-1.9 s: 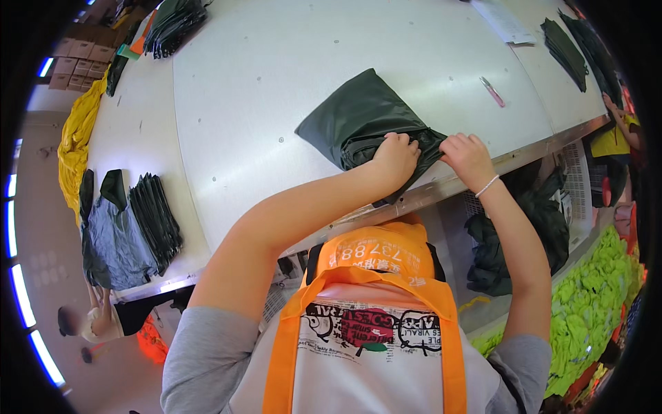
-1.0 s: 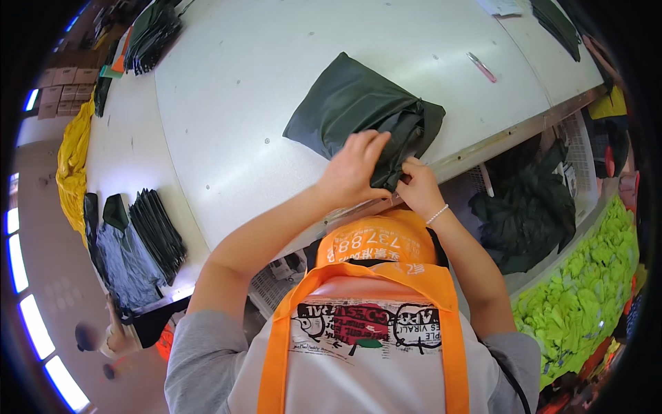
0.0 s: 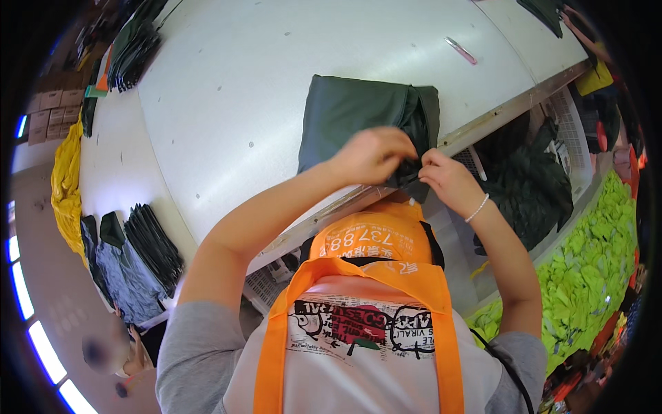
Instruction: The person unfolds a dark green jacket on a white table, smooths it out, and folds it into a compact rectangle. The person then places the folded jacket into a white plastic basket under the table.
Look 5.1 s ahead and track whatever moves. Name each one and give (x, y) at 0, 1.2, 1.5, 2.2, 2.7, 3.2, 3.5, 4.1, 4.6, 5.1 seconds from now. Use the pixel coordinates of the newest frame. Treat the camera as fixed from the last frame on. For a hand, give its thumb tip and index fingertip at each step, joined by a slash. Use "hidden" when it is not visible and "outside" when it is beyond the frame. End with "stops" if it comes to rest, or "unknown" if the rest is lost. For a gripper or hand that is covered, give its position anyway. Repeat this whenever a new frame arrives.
dark green raincoat pouch with printed label: (367, 124) (320, 159) (329, 164) (342, 174) (352, 168) (343, 166) (342, 164) (346, 113) (340, 274) (294, 253)
left hand: (402, 171)/(409, 156) (357, 171)/(362, 156) (341, 143)/(336, 118) (325, 128)/(308, 113) (317, 108)/(318, 110) (314, 109)/(314, 112) (313, 108)/(312, 111) (312, 163)/(277, 162) (338, 327)/(325, 339) (321, 298)/(316, 300)
right hand: (425, 181)/(426, 178) (381, 164)/(383, 156) (351, 127)/(350, 115) (330, 132)/(330, 128) (323, 104)/(324, 105) (363, 163)/(365, 163) (385, 203)/(387, 200) (375, 115)/(379, 117) (327, 293)/(296, 263) (365, 275)/(362, 260)

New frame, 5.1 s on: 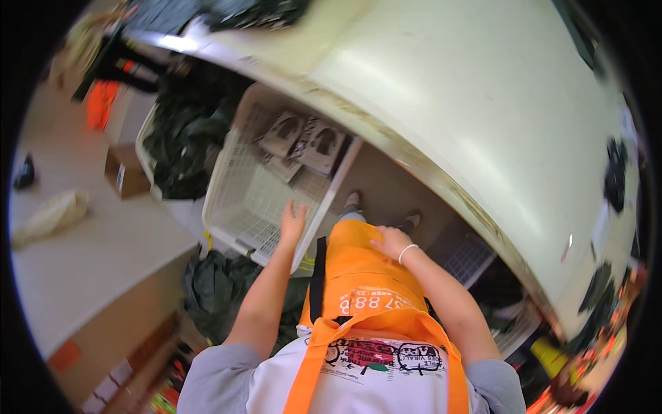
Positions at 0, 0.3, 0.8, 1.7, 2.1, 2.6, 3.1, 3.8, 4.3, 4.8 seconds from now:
dark green hooded jacket: hidden hidden (476, 330) (513, 327) (525, 358) (518, 348) (587, 348) (534, 370) (543, 397) hidden
left hand: (302, 206)/(291, 201) (395, 198)/(399, 190) (518, 271)/(535, 258) (514, 274)/(535, 266) (525, 339)/(531, 336) (513, 365)/(521, 370) (532, 335)/(553, 308) (591, 352)/(606, 336) (533, 393)/(572, 369) unknown
right hand: (371, 242)/(379, 229) (432, 269)/(432, 268) (473, 300)/(469, 299) (504, 341)/(503, 339) (490, 372)/(501, 361) (499, 342)/(534, 327) (567, 396)/(577, 399) (554, 360)/(574, 368) (560, 400)/(567, 405) unknown

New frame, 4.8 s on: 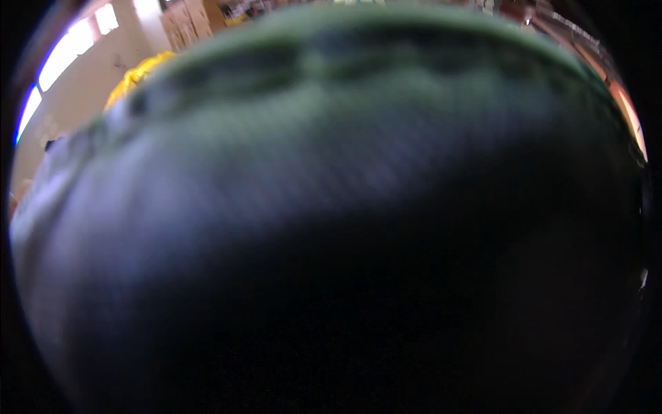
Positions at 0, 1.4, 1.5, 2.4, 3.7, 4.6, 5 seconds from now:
dark green hooded jacket: (331, 217) (348, 217) (348, 216) (341, 210) (347, 213) (345, 216) (343, 209)
left hand: (27, 216)/(46, 160) (321, 246)/(321, 256) (331, 246)/(331, 250) (355, 221)/(355, 221) (343, 198)/(344, 191) (356, 205)/(355, 198) (330, 212)/(328, 197)
right hand: (632, 177)/(629, 158) (464, 231)/(467, 224) (466, 217)/(469, 211) (348, 196)/(344, 193) (405, 172)/(411, 184) (410, 153)/(419, 164) (375, 192)/(372, 172)

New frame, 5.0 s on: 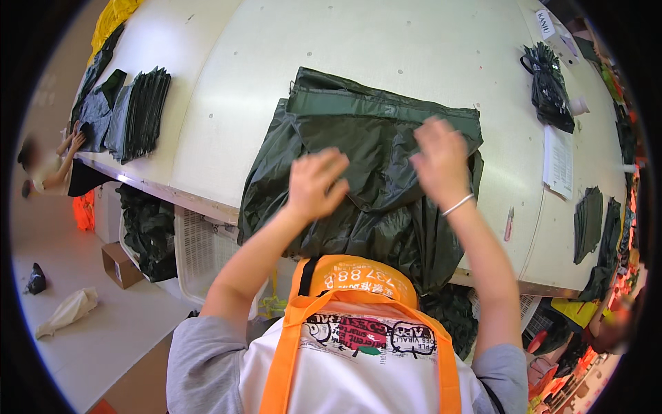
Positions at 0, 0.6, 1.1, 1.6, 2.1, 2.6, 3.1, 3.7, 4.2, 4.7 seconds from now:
dark green hooded jacket: (364, 181) (373, 178) (366, 168) (372, 172) (374, 169) (372, 180) stops
left hand: (344, 184)/(345, 162) (382, 178)/(390, 152) (298, 118)/(301, 119) (390, 159)/(401, 140) (397, 147)/(407, 128) (401, 167)/(405, 149) (369, 199)/(380, 177) (375, 172)/(379, 159) (374, 148)/(374, 142) (372, 161)/(383, 148)
right hand: (417, 160)/(422, 131) (425, 181)/(447, 168) (416, 153)/(424, 127) (411, 155)/(412, 151) (410, 120)/(403, 119) (395, 218)/(397, 196) (394, 174)/(402, 181) (386, 163)/(392, 166) (388, 158)/(389, 154) (422, 125)/(420, 122)

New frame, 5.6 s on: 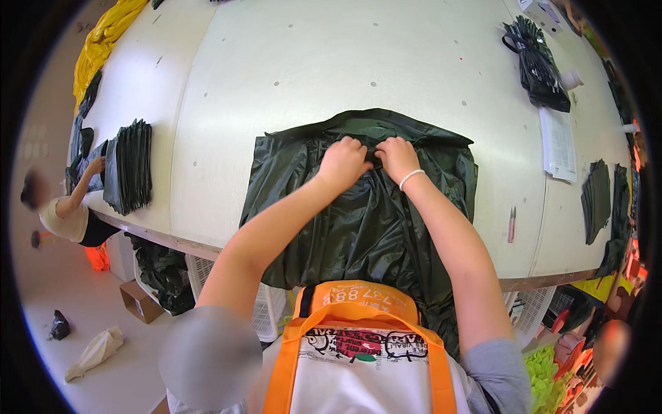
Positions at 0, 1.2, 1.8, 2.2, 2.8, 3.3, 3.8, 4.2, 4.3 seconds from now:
dark green hooded jacket: (362, 205) (359, 198) (365, 196) (367, 196) (370, 198) (377, 195) (377, 194) (369, 191) (363, 186)
pink thread snips: (512, 225) (512, 225) (512, 225) (512, 225) (512, 225) (512, 225) (514, 208) (516, 196) (477, 145)
left hand: (366, 169)/(364, 152) (327, 120)/(326, 116) (400, 141)/(399, 119) (413, 133)/(406, 121) (419, 120)/(410, 125) (341, 112)/(337, 114) (317, 120)/(312, 111) (323, 118)/(323, 115) (320, 115)/(319, 114)
right hand: (380, 154)/(380, 151) (377, 121)/(382, 125) (428, 132)/(427, 120) (422, 127)/(426, 117) (426, 121)/(429, 111) (439, 122)/(438, 120) (516, 209)/(525, 200) (511, 197)/(516, 195) (473, 145)/(480, 141)

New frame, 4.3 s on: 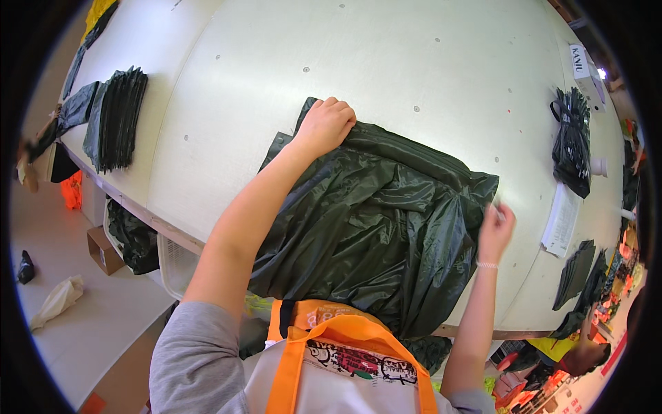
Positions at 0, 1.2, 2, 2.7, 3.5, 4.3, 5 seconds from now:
dark green hooded jacket: (372, 217) (333, 217) (319, 289) (368, 233) (408, 238) (431, 248) (431, 246)
pink thread snips: (498, 213) (328, 96) (290, 243) (464, 224) (500, 216) (521, 217) (511, 237)
left hand: (350, 123)/(350, 121) (296, 198)/(277, 163) (322, 199)/(317, 197) (304, 153)/(276, 124) (475, 199)/(477, 191) (482, 212)/(487, 208) (483, 217)/(490, 219)
right hand: (492, 207)/(499, 205) (325, 107)/(331, 110) (334, 209)/(344, 195) (454, 210)/(463, 204) (481, 206)/(481, 202) (506, 209)/(496, 210) (496, 228)/(498, 232)

